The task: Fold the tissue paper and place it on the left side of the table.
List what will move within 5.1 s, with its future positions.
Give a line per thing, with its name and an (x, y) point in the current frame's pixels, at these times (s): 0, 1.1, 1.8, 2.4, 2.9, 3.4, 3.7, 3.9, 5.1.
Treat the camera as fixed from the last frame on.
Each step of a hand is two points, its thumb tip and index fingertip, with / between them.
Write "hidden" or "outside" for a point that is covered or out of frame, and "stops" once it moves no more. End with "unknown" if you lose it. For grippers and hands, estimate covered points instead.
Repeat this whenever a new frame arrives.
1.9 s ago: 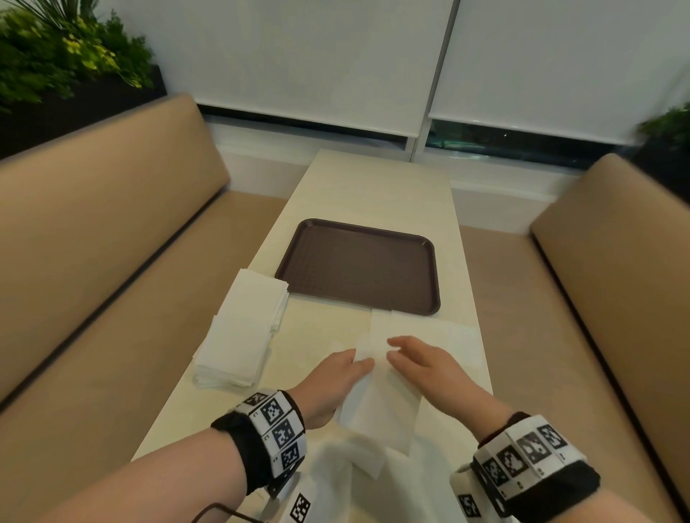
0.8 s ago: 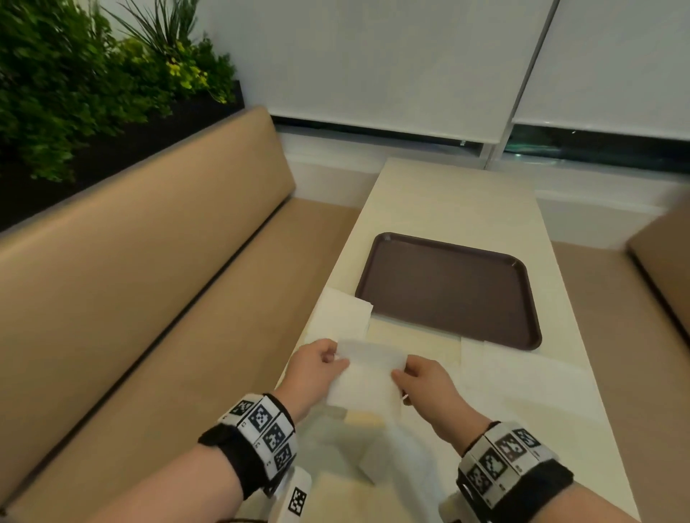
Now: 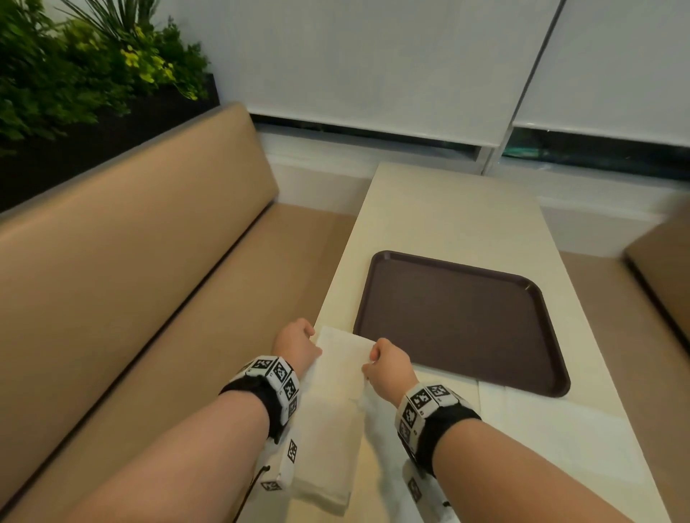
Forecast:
white tissue paper: hidden outside outside outside outside outside outside outside (370, 384)
left hand: (315, 349)/(311, 336) outside/(467, 507) outside outside outside (527, 502)/(535, 498) (545, 513)/outside (518, 512)/outside (345, 364)/(338, 349)
right hand: (370, 367)/(374, 361) outside/(557, 505) outside/(552, 501) outside/(600, 501) outside outside (536, 507)/outside (528, 513)/outside (395, 391)/(394, 380)

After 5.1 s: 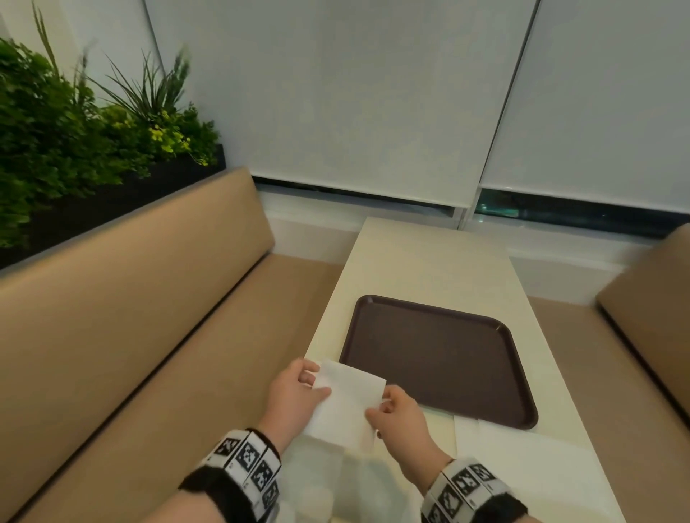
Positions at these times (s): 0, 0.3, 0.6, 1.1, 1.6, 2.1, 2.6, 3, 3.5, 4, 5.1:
white tissue paper: (346, 404) (332, 388) (328, 388) stops
white tissue paper: hidden hidden hidden hidden outside outside outside outside outside outside (327, 469)
left hand: (326, 389)/(319, 375) (309, 379)/(308, 366) (304, 378)/(307, 366) (308, 375)/(308, 364) outside outside outside outside (537, 520)/outside (532, 477)/(540, 495) (298, 446)/(293, 424)
right hand: (370, 414)/(369, 404) (355, 393)/(361, 391) (347, 397)/(345, 394) (367, 405)/(354, 401) outside outside outside outside outside (567, 505)/outside (355, 481)/(362, 468)

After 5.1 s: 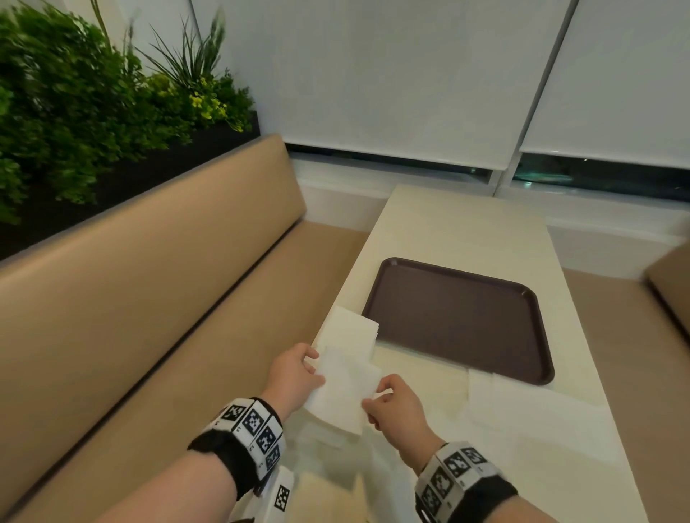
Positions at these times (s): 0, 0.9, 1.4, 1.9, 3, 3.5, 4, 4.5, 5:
white tissue paper: (343, 390) (329, 397) (334, 397) stops
white tissue paper: hidden (426, 488) (426, 488) (437, 504) (437, 493) (484, 420) (526, 440) (540, 440) (532, 443)
left hand: (320, 376)/(317, 358) (309, 387)/(292, 359) (324, 374)/(307, 345) (417, 487)/(415, 446) (426, 478)/(416, 464) (485, 419)/(469, 390) (524, 400)/(538, 395) (527, 414)/(540, 398) (502, 395)/(529, 401)
right hand: (368, 407)/(375, 397) (462, 456)/(469, 459) outside outside/(479, 502) (465, 484)/(479, 487) (521, 406)/(512, 408) (564, 405)/(546, 387) (581, 424)/(574, 381) (583, 422)/(564, 402)

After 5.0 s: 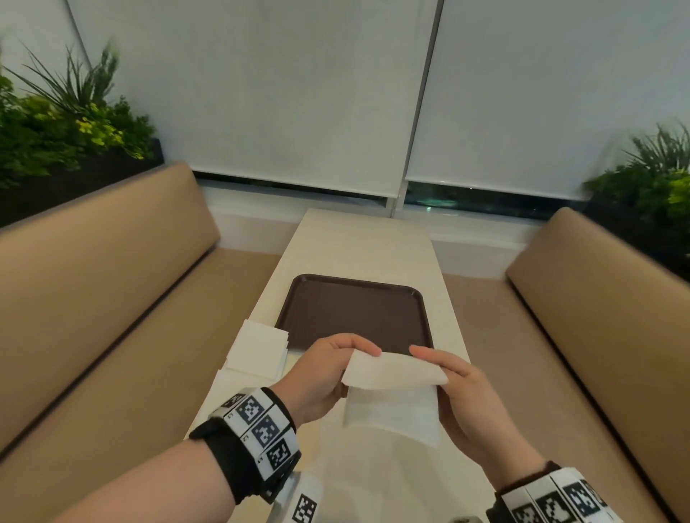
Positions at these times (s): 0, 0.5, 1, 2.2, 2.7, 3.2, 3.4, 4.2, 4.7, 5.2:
white tissue paper: (392, 393) (391, 398) (389, 386) (336, 411) (296, 379) (269, 359) (261, 352) stops
white tissue paper: hidden hidden hidden hidden hidden (346, 440) (346, 440) (346, 440) (346, 443) (401, 397)
left hand: (368, 359)/(382, 357) (369, 356)/(383, 354) (375, 357)/(389, 325) (319, 377)/(313, 390) unknown
right hand: (420, 367)/(405, 354) (430, 385)/(411, 394) (411, 347)/(394, 337) (385, 398)/(387, 414) unknown

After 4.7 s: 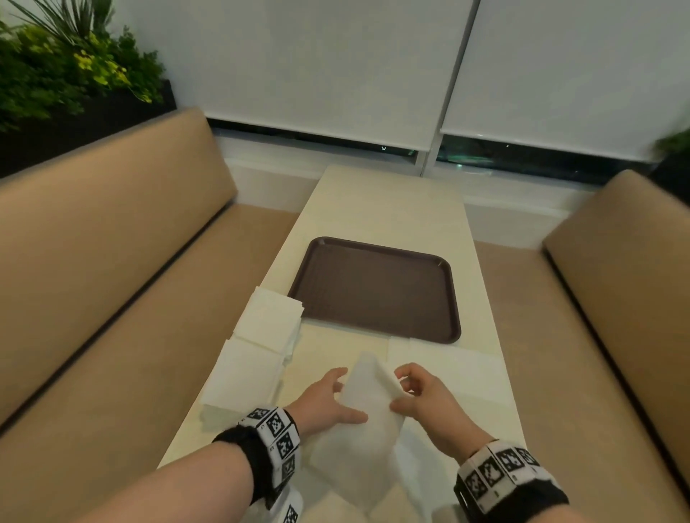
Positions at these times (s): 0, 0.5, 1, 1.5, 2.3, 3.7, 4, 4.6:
white tissue paper: (360, 429) (426, 393) (420, 403) (411, 410) (382, 413) (269, 317) stops
left hand: (369, 418)/(350, 376) (412, 381)/(423, 384) (401, 349)/(399, 375) (407, 358)/(410, 365) (380, 364)/(356, 378) (250, 308)/(248, 296) (250, 309)/(243, 295) (318, 333)/(320, 317)
right hand: (393, 409)/(390, 386) (449, 372)/(436, 362) (472, 401)/(432, 386) (479, 428)/(426, 396) (420, 388)/(428, 417) (288, 319)/(298, 313) (288, 318)/(300, 317) (389, 400)/(402, 401)

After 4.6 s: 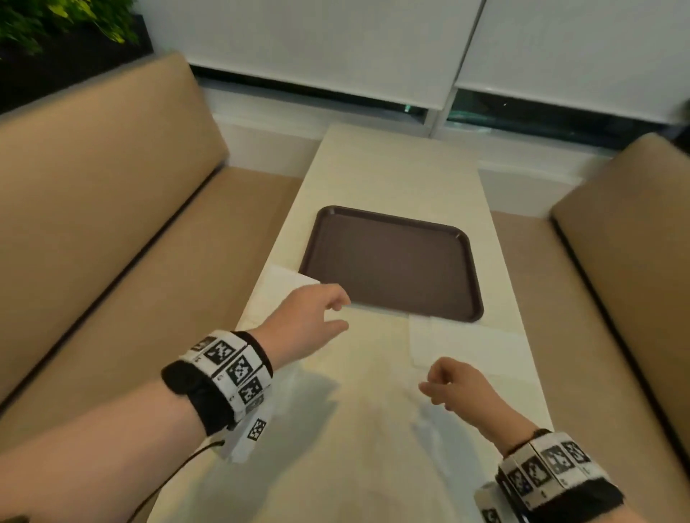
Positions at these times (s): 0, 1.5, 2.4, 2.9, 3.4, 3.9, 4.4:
white tissue paper: (404, 431) (510, 395) (510, 423) (471, 424) (426, 408) (364, 396) (287, 296)
left hand: (346, 321)/(347, 303) (491, 378)/(478, 339) (470, 313)/(513, 362) (451, 347)/(464, 352) (426, 330)/(429, 348) (332, 362)/(337, 384) (264, 277)/(266, 266)
right hand: (421, 388)/(435, 389) (525, 363)/(506, 368) (559, 398)/(544, 402) (560, 434)/(507, 402) (453, 359)/(466, 386) (404, 369)/(412, 388) (325, 294)/(330, 286)

